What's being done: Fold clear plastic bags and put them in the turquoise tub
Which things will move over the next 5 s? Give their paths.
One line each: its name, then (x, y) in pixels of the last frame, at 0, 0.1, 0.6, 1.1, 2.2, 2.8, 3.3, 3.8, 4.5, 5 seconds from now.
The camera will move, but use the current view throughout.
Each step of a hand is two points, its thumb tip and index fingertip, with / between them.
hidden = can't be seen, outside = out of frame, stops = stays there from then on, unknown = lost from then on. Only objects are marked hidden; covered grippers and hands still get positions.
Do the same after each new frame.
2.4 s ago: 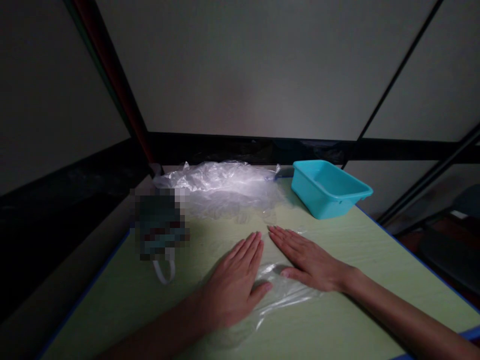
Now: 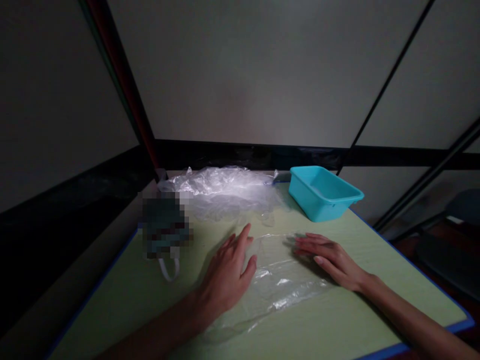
clear plastic glove: (269, 282) (269, 281) (252, 293) (264, 286) (274, 293) stops
left hand: (253, 256)/(254, 225) (251, 253)/(253, 223) (255, 260)/(261, 239) (298, 344)/(322, 324) (287, 324)/(292, 293) (246, 254)/(258, 247) (253, 258)/(265, 254) (247, 261)/(262, 254) (263, 253)/(266, 240) (264, 260)/(266, 236)
right hand: (313, 262)/(295, 252) (313, 264)/(297, 260) (305, 338)/(272, 306) (293, 250)/(276, 246) (283, 257)/(270, 260) (272, 262)/(271, 253) (269, 266)/(271, 255) (268, 266)/(271, 254) (269, 259)/(270, 260) (271, 258)/(271, 261)

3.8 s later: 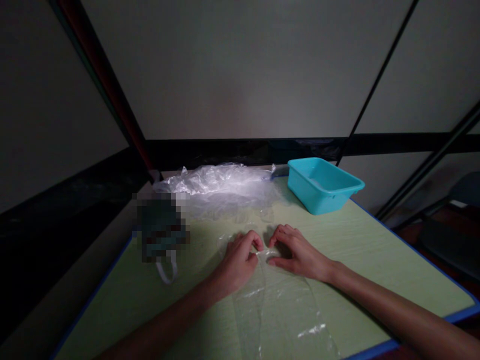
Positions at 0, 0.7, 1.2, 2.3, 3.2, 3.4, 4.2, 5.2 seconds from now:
left hand: (247, 258)/(261, 251) (262, 250)/(265, 237) (264, 257)/(265, 233) (254, 253)/(260, 234) (250, 261)/(255, 266) (253, 262)/(259, 267) (252, 268)/(267, 270) (256, 266)/(266, 271)
right hand: (268, 262)/(271, 250) (269, 255)/(269, 257) (271, 254)/(271, 257) (273, 272)/(261, 263) (272, 272)/(259, 256) (273, 273)/(260, 260) (279, 275)/(267, 273) (281, 279)/(270, 278)

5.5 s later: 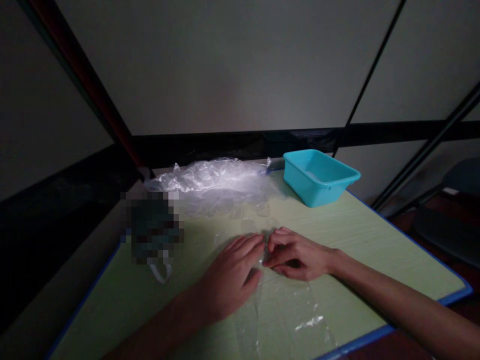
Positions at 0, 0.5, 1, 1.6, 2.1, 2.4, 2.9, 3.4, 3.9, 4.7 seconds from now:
clear plastic glove: (274, 287) (275, 285) (275, 286) (278, 295) (277, 296) (274, 292) (258, 249) (257, 246) stops
left hand: (257, 272)/(269, 249) (263, 287)/(269, 252) (263, 286)/(272, 248) (251, 338)/(274, 287) (229, 296)/(250, 281) (239, 279)/(257, 280) (225, 244)/(259, 268) (243, 257)/(245, 245) (228, 252)/(227, 240) (255, 301)/(266, 260)
right hand: (277, 273)/(266, 272) (277, 258)/(265, 257) (277, 252)/(266, 253) outside outside (331, 332)/(318, 340) (268, 214)/(277, 227) (272, 226)/(271, 214) (272, 233)/(269, 218) (273, 236)/(268, 220)

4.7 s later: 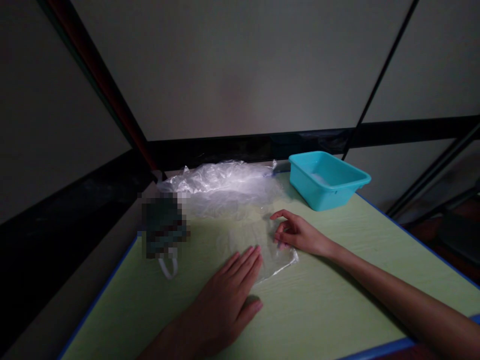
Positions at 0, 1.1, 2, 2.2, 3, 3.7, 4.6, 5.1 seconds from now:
left hand: (256, 302)/(268, 262) (235, 273)/(246, 247) (243, 280)/(247, 247) (240, 279)/(248, 247) (257, 296)/(264, 260) (273, 273)/(263, 237) (247, 293)/(243, 286) (248, 299)/(249, 282)
right hand: (276, 239)/(271, 222) (277, 237)/(270, 226) (300, 273)/(273, 228) (291, 260)/(271, 227) (270, 277)/(258, 235) (265, 272)/(259, 229) (296, 268)/(307, 271) (294, 259)/(295, 261)

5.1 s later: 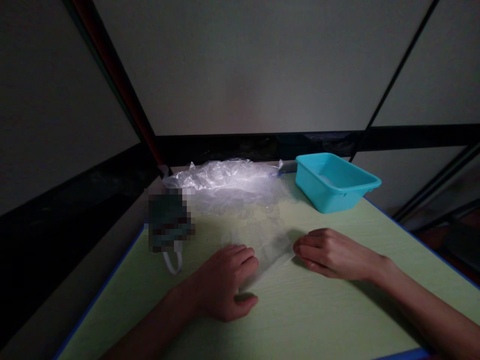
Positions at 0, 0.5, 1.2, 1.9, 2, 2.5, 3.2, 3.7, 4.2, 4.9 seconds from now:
clear plastic glove: (263, 251) (263, 242) (269, 273) (264, 264) (264, 264) (263, 267) (266, 261) (268, 258) (263, 259) (269, 260)
left hand: (251, 299)/(252, 281) (248, 267)/(249, 276) (247, 244)/(243, 247) (253, 213)/(250, 202) (239, 217)/(236, 209) (230, 227)/(229, 224) (243, 241)/(246, 224) (280, 270)/(266, 232) (245, 255)/(243, 227) (243, 242)/(251, 251)
right hand: (300, 260)/(300, 263) (300, 239)/(297, 244) (287, 234)/(295, 235) (298, 240)/(304, 242) (292, 246)/(281, 225) (298, 280)/(270, 226) (278, 269)/(267, 222) (272, 270)/(265, 230) (283, 264)/(268, 228) (307, 282)/(317, 288)

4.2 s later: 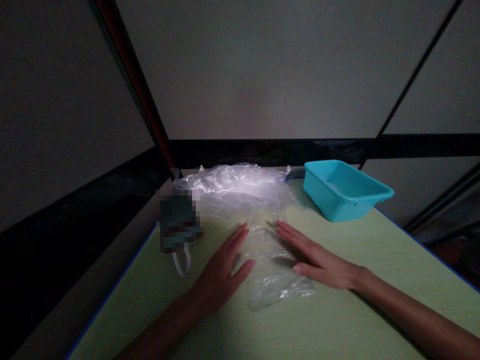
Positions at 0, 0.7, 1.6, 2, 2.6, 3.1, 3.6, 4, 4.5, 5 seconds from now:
clear plastic glove: (271, 266) (277, 267) (273, 267) (274, 267) (271, 267) (271, 260) (267, 243) (268, 243) (268, 248) (260, 254)
left hand: (253, 260)/(251, 231) (252, 247)/(259, 257) (252, 247)/(259, 258) (253, 247)/(259, 257) (251, 247)/(258, 258) (237, 238)/(241, 252) (235, 238)/(238, 250) (236, 240)/(235, 244) (250, 269)/(259, 244) (267, 278)/(281, 249)
right hand: (291, 272)/(276, 234) (316, 292)/(326, 300) (324, 287)/(318, 293) (315, 285)/(320, 294) (305, 273)/(297, 273) (306, 264)/(293, 262) (293, 237)/(293, 234) (293, 237)/(290, 224) (300, 240)/(288, 229) (304, 265)/(290, 263)

